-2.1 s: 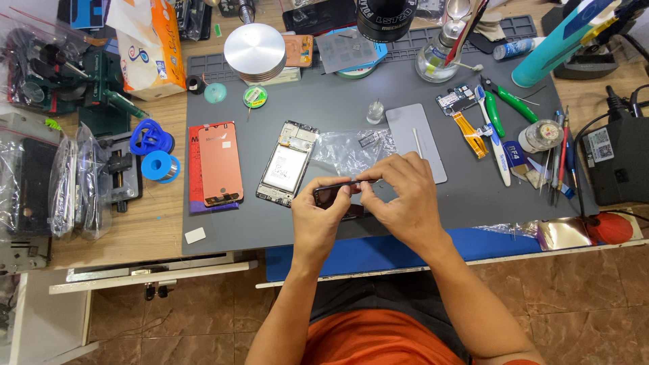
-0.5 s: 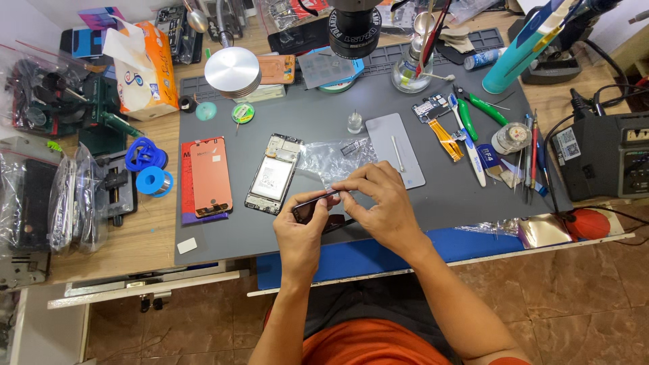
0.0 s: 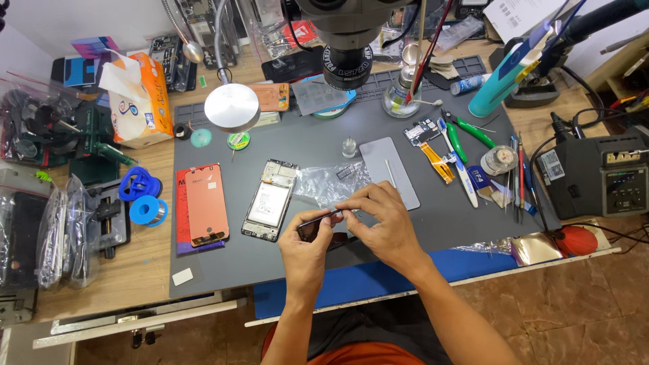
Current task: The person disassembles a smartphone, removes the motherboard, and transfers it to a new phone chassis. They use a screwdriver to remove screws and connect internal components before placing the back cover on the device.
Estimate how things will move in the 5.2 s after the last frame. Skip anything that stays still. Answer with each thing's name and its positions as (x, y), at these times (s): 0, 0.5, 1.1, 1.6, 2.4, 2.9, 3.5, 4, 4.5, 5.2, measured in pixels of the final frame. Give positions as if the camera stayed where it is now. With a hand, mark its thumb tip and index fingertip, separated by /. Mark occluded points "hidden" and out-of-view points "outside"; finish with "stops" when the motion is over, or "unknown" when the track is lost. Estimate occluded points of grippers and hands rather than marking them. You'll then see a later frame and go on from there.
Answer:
black phone midframe: (333, 225) (329, 226) (329, 250) (332, 238) (330, 203) (339, 207) (339, 212) (375, 182) (371, 183) (362, 187)
left hand: (331, 218)/(331, 212) (325, 218)/(327, 213) (333, 253)/(333, 243) (334, 242)/(335, 232) (330, 198)/(330, 190) (289, 195)/(316, 174) (286, 195)/(313, 175) (223, 204)/(222, 191) (276, 203)/(246, 190) (288, 207)/(247, 190)
right hand: (345, 211)/(338, 208) (342, 211)/(336, 207) (349, 250)/(342, 247) (350, 238)/(343, 236) (343, 191)/(337, 188) (355, 185)/(347, 181) (367, 199)/(351, 208) (410, 184)/(391, 189) (404, 188)/(389, 193) (397, 189)/(381, 195)

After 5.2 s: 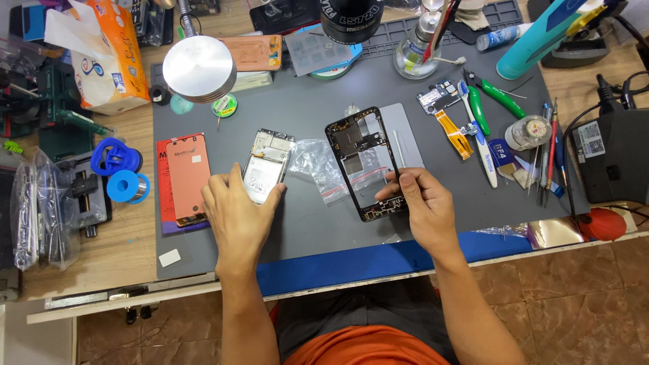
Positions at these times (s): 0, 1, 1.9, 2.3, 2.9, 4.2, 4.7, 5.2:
black phone midframe: (366, 164) (437, 171) (409, 178) stops
motherboard with flex cable: (438, 98) (438, 98) (436, 96) (438, 96) (386, 144) (313, 176) (334, 166) (359, 147)
left hand: (282, 187)/(236, 167) (297, 189)/(295, 170) (296, 190)/(292, 170) (296, 191)/(292, 170) (316, 196)/(315, 176) (288, 194)/(286, 184) (252, 182)/(246, 167) (281, 188)/(238, 167)
right hand: (406, 172)/(388, 176) (465, 169)/(450, 174) (425, 110)/(456, 61) (428, 110)/(464, 61) (420, 154)/(389, 125) (336, 178)/(335, 160) (360, 164)/(361, 156) (388, 153)/(392, 147)

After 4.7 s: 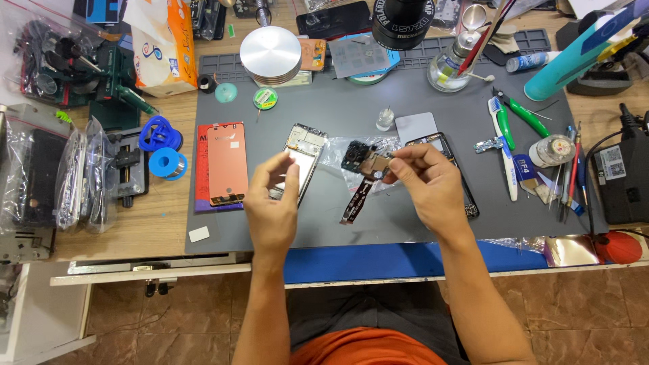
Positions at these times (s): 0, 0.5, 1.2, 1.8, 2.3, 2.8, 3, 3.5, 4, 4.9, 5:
phone chassis with battery: (298, 164) (298, 162) (303, 157) (320, 167) (322, 166) (322, 168) stops
motherboard with flex cable: (367, 162) (393, 147) (359, 151) (326, 132) (325, 136) (324, 140) stops
left hand: (294, 166)/(289, 153) (309, 182)/(271, 158) (300, 158)/(296, 150) (297, 156)/(313, 156) (301, 158)/(315, 157) (301, 159)/(317, 137) (303, 162)/(319, 136) (303, 162)/(318, 135) (299, 161)/(315, 134) (296, 143)/(315, 146) (297, 144)/(317, 144)
right hand: (393, 161)/(394, 155) (421, 155)/(424, 150) (389, 150)/(389, 142) (356, 125)/(356, 119) (351, 127)/(350, 123) (347, 129)/(350, 121) (345, 131)/(351, 123) (341, 131)/(350, 124) stops

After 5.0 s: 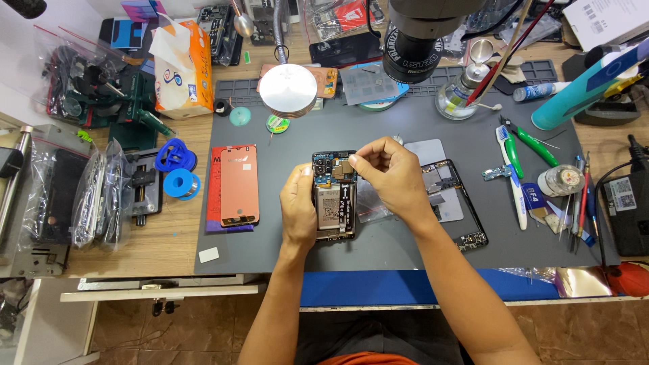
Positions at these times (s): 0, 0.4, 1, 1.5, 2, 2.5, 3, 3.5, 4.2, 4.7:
phone chassis with battery: (335, 196) (335, 195) (335, 196) (333, 198) (335, 200) (317, 191) (318, 179) (312, 183) (300, 180) (288, 174)
motherboard with flex cable: (334, 167) (335, 168) (334, 169) (332, 170) (332, 170) (299, 164) (302, 151) (299, 153) (280, 156) (262, 156)
small teal charging board: (497, 172) (497, 172) (497, 172) (497, 172) (497, 172) (497, 172) (497, 172) (497, 172) (509, 174) (530, 165)
left hand: (309, 169)/(329, 169) (319, 169)/(329, 152) (314, 167)/(326, 152) (311, 169)/(322, 154) (337, 176)/(325, 158) (302, 166)/(291, 162) (314, 176)/(306, 152) (322, 183)/(328, 163) (295, 178)/(305, 157) (284, 179)/(287, 150)
right hand: (353, 158)/(358, 154) (354, 158)/(359, 155) (351, 157)/(366, 147) (350, 161)/(350, 155) (351, 164)/(351, 157) (346, 181)/(337, 177) (347, 180)/(337, 170) (378, 175)/(367, 167) (506, 180)/(500, 164) (532, 162)/(549, 145)

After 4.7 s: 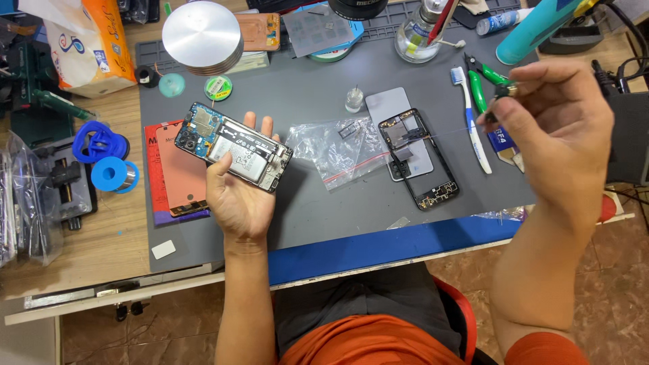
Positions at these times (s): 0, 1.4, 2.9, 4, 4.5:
phone chassis with battery: (234, 147) (233, 144) (290, 182) (314, 196) (314, 195)
motherboard with flex cable: (199, 130) (190, 127) (268, 215) (316, 230) (316, 230)
small teal charging board: (497, 103) (293, 162) (323, 137) (300, 152) (300, 152)
left hand: (229, 154)/(230, 120) (181, 171)/(232, 114) (214, 218)/(254, 174) (287, 158)/(302, 142) (287, 158)/(303, 142)
right hand: (499, 100)/(517, 77) (298, 162)/(308, 147) (340, 138)/(326, 126) (315, 158)/(311, 144) (313, 150)/(313, 144)

